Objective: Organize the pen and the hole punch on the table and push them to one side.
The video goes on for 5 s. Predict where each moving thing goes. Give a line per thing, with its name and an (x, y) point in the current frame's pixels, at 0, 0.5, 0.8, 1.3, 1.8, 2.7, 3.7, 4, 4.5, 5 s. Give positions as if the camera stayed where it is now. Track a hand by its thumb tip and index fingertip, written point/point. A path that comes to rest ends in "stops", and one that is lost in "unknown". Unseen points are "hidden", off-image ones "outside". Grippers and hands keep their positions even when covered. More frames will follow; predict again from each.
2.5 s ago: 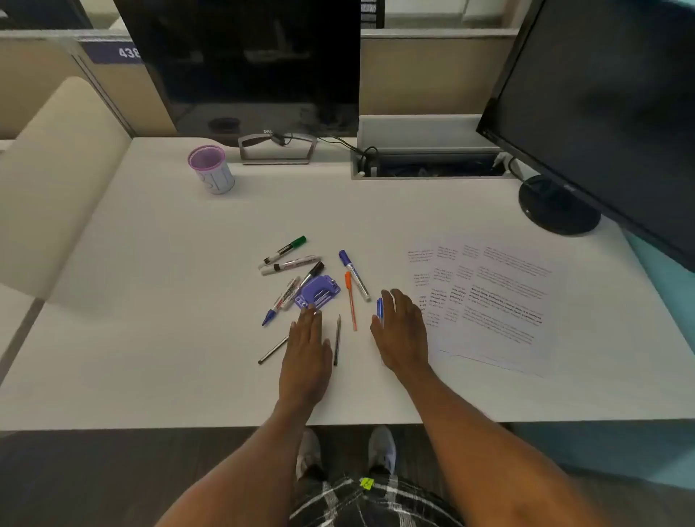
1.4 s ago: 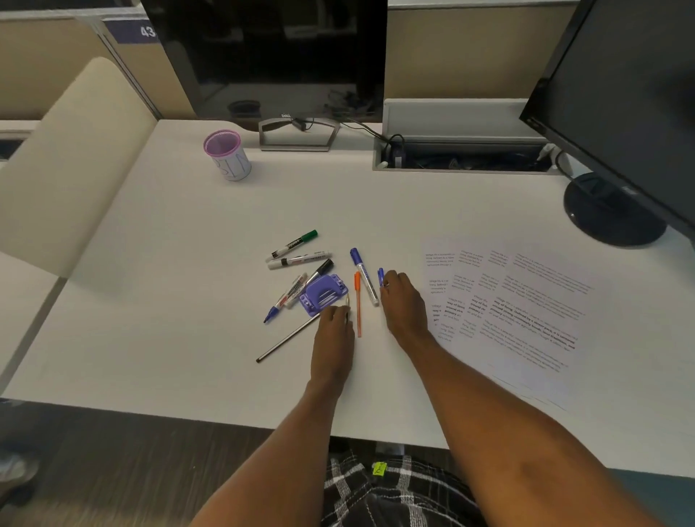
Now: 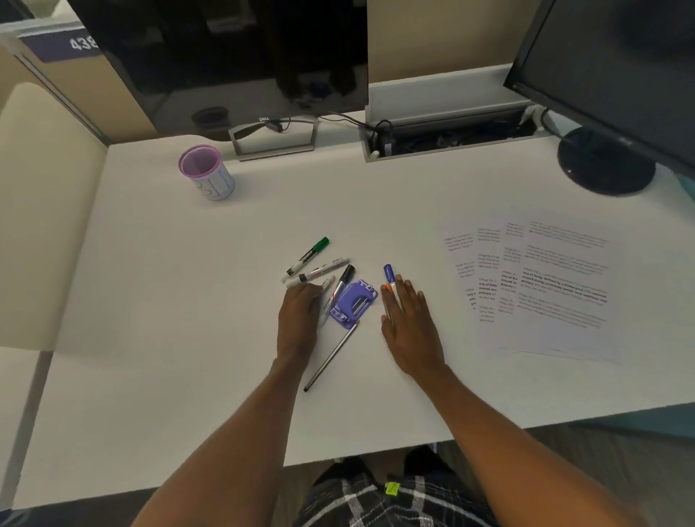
green-capped marker: (308, 255) (317, 249) (314, 264) (307, 283) (300, 308) (256, 296) (176, 252) (169, 245) (170, 243) (169, 257)
white marker: (319, 271) (334, 267) (330, 268) (316, 283) (315, 308) (265, 288) (184, 242) (180, 235) (180, 246) (180, 247)
black-capped marker: (337, 292) (336, 295) (326, 305) (309, 331) (310, 342) (273, 310) (193, 261) (189, 255) (189, 255) (190, 263)
clear pen with blue cap: (327, 286) hidden hidden hidden hidden hidden hidden hidden hidden (179, 283)
black and silver pen: (331, 356) (331, 356) (331, 356) (331, 356) (310, 380) (281, 317) (201, 273) (195, 266) stops
orange pen: (389, 288) (390, 302) (391, 314) (352, 354) (330, 365) (289, 311) (208, 258) (202, 251) (206, 272) (206, 272)
blue-capped marker: (393, 285) (397, 297) (397, 304) (360, 332) (341, 341) (294, 292) (213, 242) (206, 233) (211, 248) (211, 248)
blue ballpoint pen: hidden hidden hidden hidden hidden hidden hidden hidden (219, 241) (224, 255)
left hand: (314, 301)/(322, 295) (340, 276)/(331, 245) (329, 287)/(321, 258) (307, 315)/(309, 287) (302, 346)/(305, 314) (264, 323)/(259, 300) (181, 270)/(178, 250) (178, 262)/(173, 242) (178, 265)/(164, 244) (177, 277)/(160, 254)
right hand: (389, 316)/(390, 286) (388, 329)/(393, 298) (381, 342)/(395, 312) (336, 378)/(351, 341) (310, 391)/(329, 353) (275, 334)/(285, 303) (197, 275)/(204, 248) (190, 264)/(195, 236) (212, 264)/(222, 234) (211, 280)/(224, 247)

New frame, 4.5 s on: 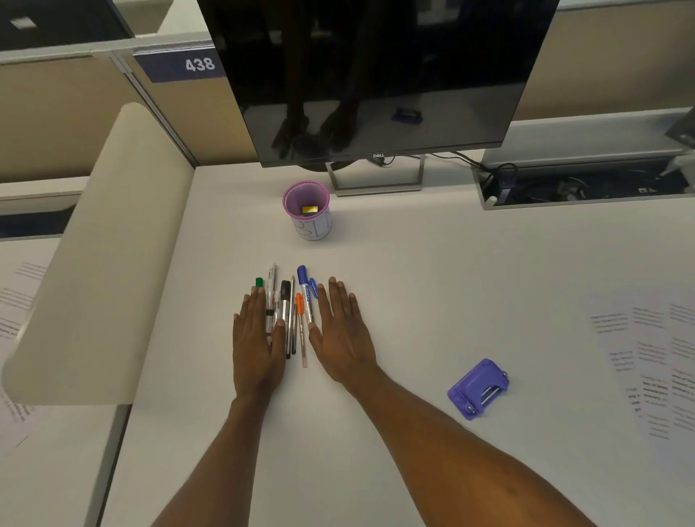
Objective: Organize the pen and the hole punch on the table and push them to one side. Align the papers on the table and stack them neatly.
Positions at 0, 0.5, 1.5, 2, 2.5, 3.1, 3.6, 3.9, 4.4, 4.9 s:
green-capped marker: (260, 287) (257, 302) (257, 302) (257, 302) hidden hidden hidden hidden hidden hidden
blue ballpoint pen: (315, 291) (319, 308) stops
stack of printed papers: outside outside outside outside outside outside (684, 382) (693, 384) (693, 383) (682, 380)
left hand: (275, 320)/(259, 292) (279, 339)/(258, 307) (436, 386)/(432, 355) (651, 416)/(644, 384) outside (669, 389)/(669, 378) (677, 382)/(668, 377) (693, 382)/outside (694, 378)/outside outside/(663, 364)
right hand: (311, 321)/(323, 285) (314, 344)/(330, 304) (510, 411)/(511, 379) outside outside outside outside stops

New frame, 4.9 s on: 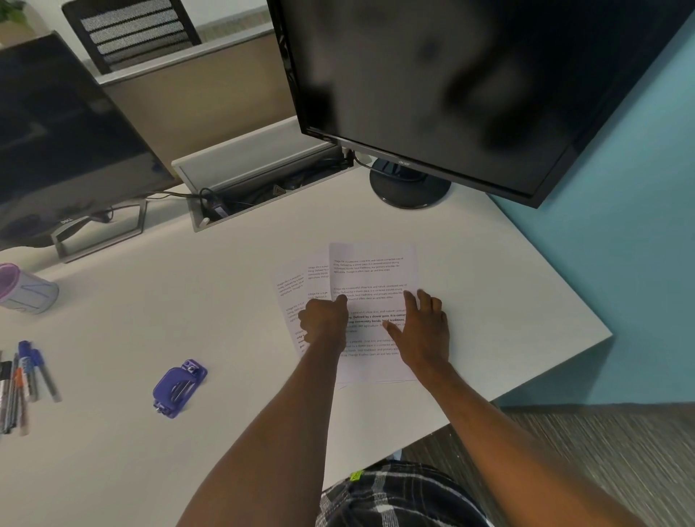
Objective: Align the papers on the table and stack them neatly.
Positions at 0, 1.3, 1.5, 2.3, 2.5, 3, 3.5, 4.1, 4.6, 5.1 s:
stack of printed papers: (371, 311) (370, 311) (371, 310) (361, 273) (358, 259) (362, 273) (364, 276) (298, 322) (296, 339) (300, 342)
printed paper sheet: (318, 286) (318, 286) (318, 286) (318, 286) (318, 286) (318, 286) (318, 286) (318, 286) (364, 315) (365, 308)
left hand: (344, 295)/(328, 308) (333, 295)/(324, 291) (331, 300)/(334, 298) (315, 272)/(322, 268) (319, 256)/(329, 250) (335, 272)/(336, 258) (337, 279)/(338, 272) (270, 322)/(272, 320) (267, 338)/(268, 336) (269, 339)/(270, 337)
right hand: (386, 322)/(410, 294) (387, 322)/(410, 296) (386, 321)/(410, 296) (394, 273)/(392, 264) (395, 259)/(395, 251) (389, 276)/(391, 268) (387, 285)/(393, 274) (375, 294)/(403, 285) (369, 310)/(399, 294) (374, 311)/(399, 296)

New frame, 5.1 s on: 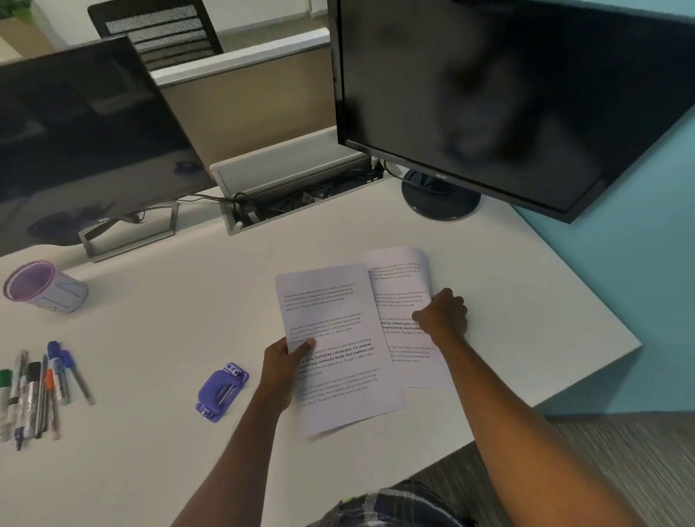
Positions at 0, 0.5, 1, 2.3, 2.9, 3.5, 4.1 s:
stack of printed papers: (339, 347) (340, 350) (309, 358) (340, 349) (341, 353) stops
printed paper sheet: (404, 315) (408, 306) (329, 328) hidden hidden hidden hidden
printed paper sheet: (346, 305) (346, 305) (346, 305) (346, 305) (385, 309) (389, 308) (393, 293)
left hand: (313, 343)/(312, 342) (314, 343)/(312, 339) (296, 338)/(308, 342) (298, 343)/(307, 337) stops
right hand: (416, 318)/(439, 304) (422, 296)/(429, 280) (383, 278)/(386, 258) (368, 329)/(383, 311) (391, 330)/(428, 312) (392, 333)/(427, 314) (404, 305)/(425, 280)

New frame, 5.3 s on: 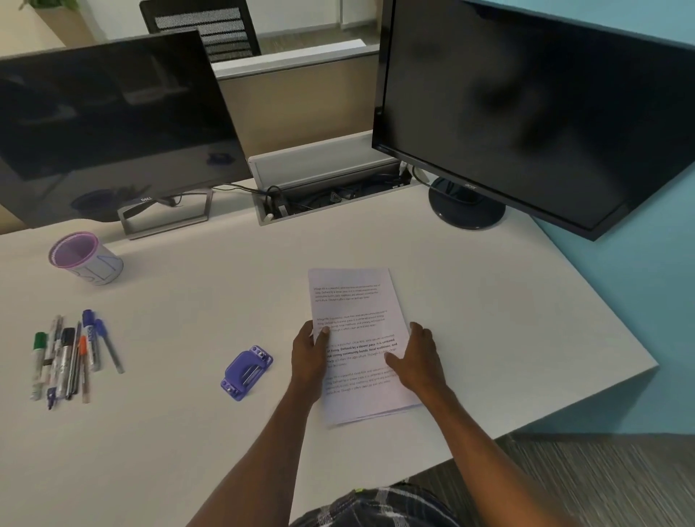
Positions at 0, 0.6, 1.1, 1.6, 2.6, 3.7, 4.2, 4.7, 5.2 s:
stack of printed papers: (362, 343) (381, 281) (376, 278) (377, 289) (355, 248) (381, 300) (355, 292) (336, 277) (326, 305)
left hand: (325, 329)/(331, 324) (343, 270)/(346, 262) (339, 271)/(348, 263) (350, 291)/(354, 281) (342, 274)/(328, 249) (325, 297)/(327, 291) (307, 278)/(306, 285) (288, 249)/(283, 212) (283, 305)/(293, 295)
right hand: (385, 355)/(410, 327) (405, 282)/(404, 277) (401, 282)/(401, 274) (395, 296)/(398, 285) (394, 289)/(403, 265) (426, 302)/(430, 290) (432, 275)/(458, 237) (375, 268)/(368, 267) (358, 306)/(353, 294)

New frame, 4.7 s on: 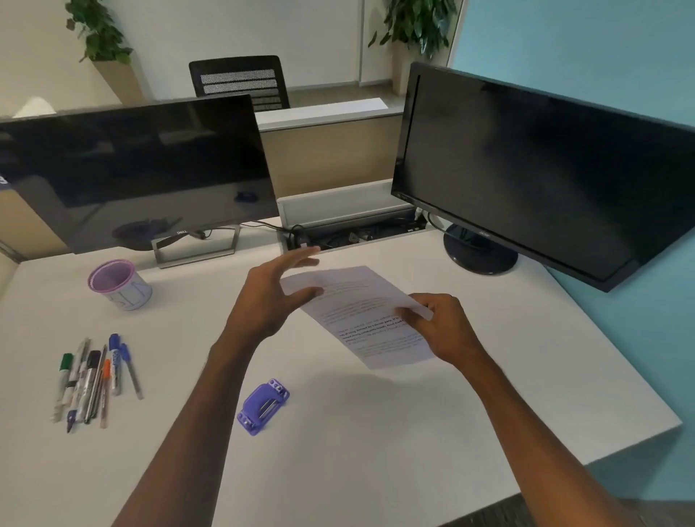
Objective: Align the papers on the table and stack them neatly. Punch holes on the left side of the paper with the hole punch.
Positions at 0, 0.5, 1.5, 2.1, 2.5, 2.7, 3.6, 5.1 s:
purple hole punch: (263, 406) (263, 406) (263, 406) (237, 402) (234, 399) stops
stack of printed papers: (362, 315) (349, 341) (345, 422) (313, 398) (306, 384) (302, 380) (290, 379) (291, 383)
left hand: (319, 286)/(316, 252) (308, 339)/(317, 330) (259, 393)/(256, 398) (235, 385)/(227, 393) (230, 387)/(231, 391) (231, 389)/(231, 387) (240, 385)/(224, 387) (240, 390)/(222, 400)
right hand: (399, 308)/(392, 307) (379, 344)/(375, 332) (374, 426)/(372, 416) (339, 397)/(337, 386) (328, 379)/(327, 370) (323, 373)/(322, 365) (310, 372)/(311, 362) (311, 372)/(312, 362)

